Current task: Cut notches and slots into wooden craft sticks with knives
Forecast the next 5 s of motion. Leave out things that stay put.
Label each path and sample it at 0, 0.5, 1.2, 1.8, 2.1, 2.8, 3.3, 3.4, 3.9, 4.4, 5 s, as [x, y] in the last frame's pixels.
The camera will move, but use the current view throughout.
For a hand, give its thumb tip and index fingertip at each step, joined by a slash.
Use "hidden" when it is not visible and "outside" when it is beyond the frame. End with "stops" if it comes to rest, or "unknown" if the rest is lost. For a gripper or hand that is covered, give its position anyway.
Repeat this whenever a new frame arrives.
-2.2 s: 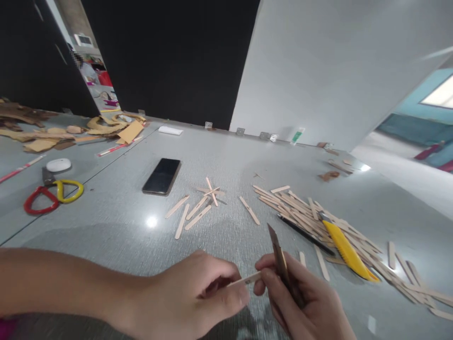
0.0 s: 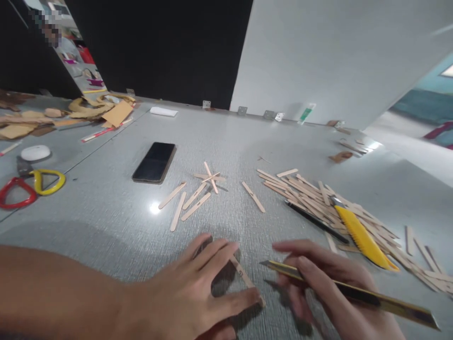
slim yellow and black craft knife: [350, 294] [319, 309] [316, 314] [303, 317] [301, 318] [302, 330] [319, 319] [315, 328] [311, 324] [312, 323] [313, 330]
left hand: [234, 328]/[258, 293] [222, 320]/[248, 296] [226, 326]/[259, 296] [224, 329]/[256, 297] [227, 334]/[257, 292] outside/[255, 287] outside/[257, 287] outside/[257, 288] outside/[258, 288] outside/[258, 286] outside/[254, 285]
right hand: [286, 256]/[276, 262] [252, 282]/[261, 293] [255, 263]/[268, 303] [252, 270]/[271, 303] [252, 270]/[270, 303] [254, 279]/[266, 312] [256, 266]/[269, 309] [259, 271]/[271, 312] [257, 268]/[271, 308] [254, 269]/[269, 303] [256, 277]/[265, 306]

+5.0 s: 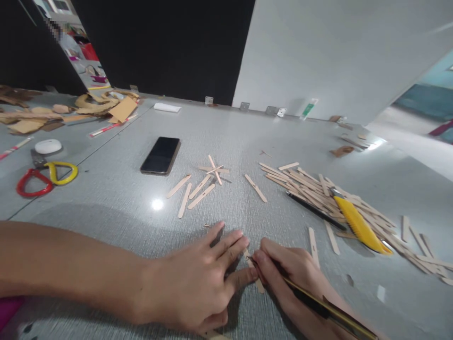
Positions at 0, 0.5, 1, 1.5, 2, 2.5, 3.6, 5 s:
slim yellow and black craft knife: [311, 298] [313, 297] [307, 267] [288, 225] [250, 201] [253, 202] [274, 213] [267, 203]
wooden craft stick: [253, 267] [253, 268] [252, 268] [249, 260] [248, 257] [248, 258] [247, 256] [247, 255]
left hand: [234, 313]/[258, 266] [233, 309]/[257, 266] [230, 310]/[258, 269] [233, 305]/[266, 273] [239, 304]/[264, 272] [237, 304]/[262, 272] [239, 305]/[264, 267] [240, 305]/[263, 268]
right hand: [260, 257]/[268, 281] [254, 250]/[271, 282] [262, 239]/[265, 243] [268, 193]/[260, 216] [231, 188]/[228, 184] [234, 187]/[231, 185] [255, 186]/[252, 206] [242, 184]/[240, 184]

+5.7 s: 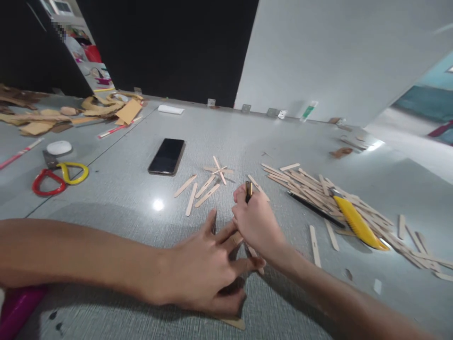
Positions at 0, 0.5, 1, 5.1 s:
slim yellow and black craft knife: [248, 198] [276, 200] [331, 250] [321, 302]
wooden craft stick: [253, 252] [253, 250] [248, 274] [254, 287]
left hand: [249, 294]/[262, 261] [247, 299]/[266, 263] [241, 259]/[256, 244] [247, 307]/[241, 292]
right hand: [227, 190]/[229, 188] [247, 185]/[241, 189] [312, 221]/[288, 226] [266, 258]/[277, 307]

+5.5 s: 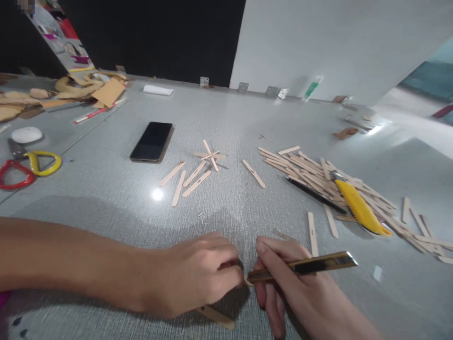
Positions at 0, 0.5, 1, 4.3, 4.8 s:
slim yellow and black craft knife: [304, 267] [317, 276] [310, 290] hidden [324, 308]
wooden craft stick: [247, 280] [247, 278] [245, 266] [248, 270] [256, 279]
left hand: [230, 285]/[230, 283] [234, 283]/[231, 284] [230, 247]/[234, 260] [233, 304]/[221, 271] [231, 286]/[221, 268]
right hand: [256, 239]/[263, 291] [264, 238]/[267, 287] [265, 251]/[251, 261] unknown

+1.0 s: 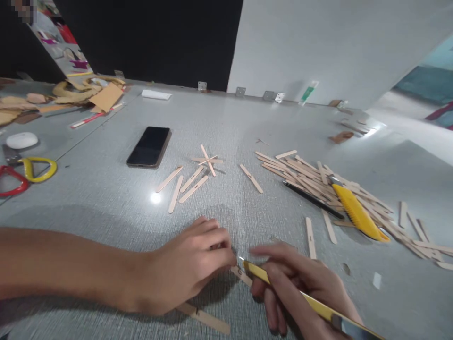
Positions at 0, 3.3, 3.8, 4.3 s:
slim yellow and black craft knife: [308, 302] hidden [323, 320] [298, 298]
wooden craft stick: [242, 276] [246, 279] [254, 289] [244, 279]
left hand: [227, 255]/[232, 269] [230, 316]/[219, 280] [228, 297]/[218, 277] [219, 260]/[237, 258]

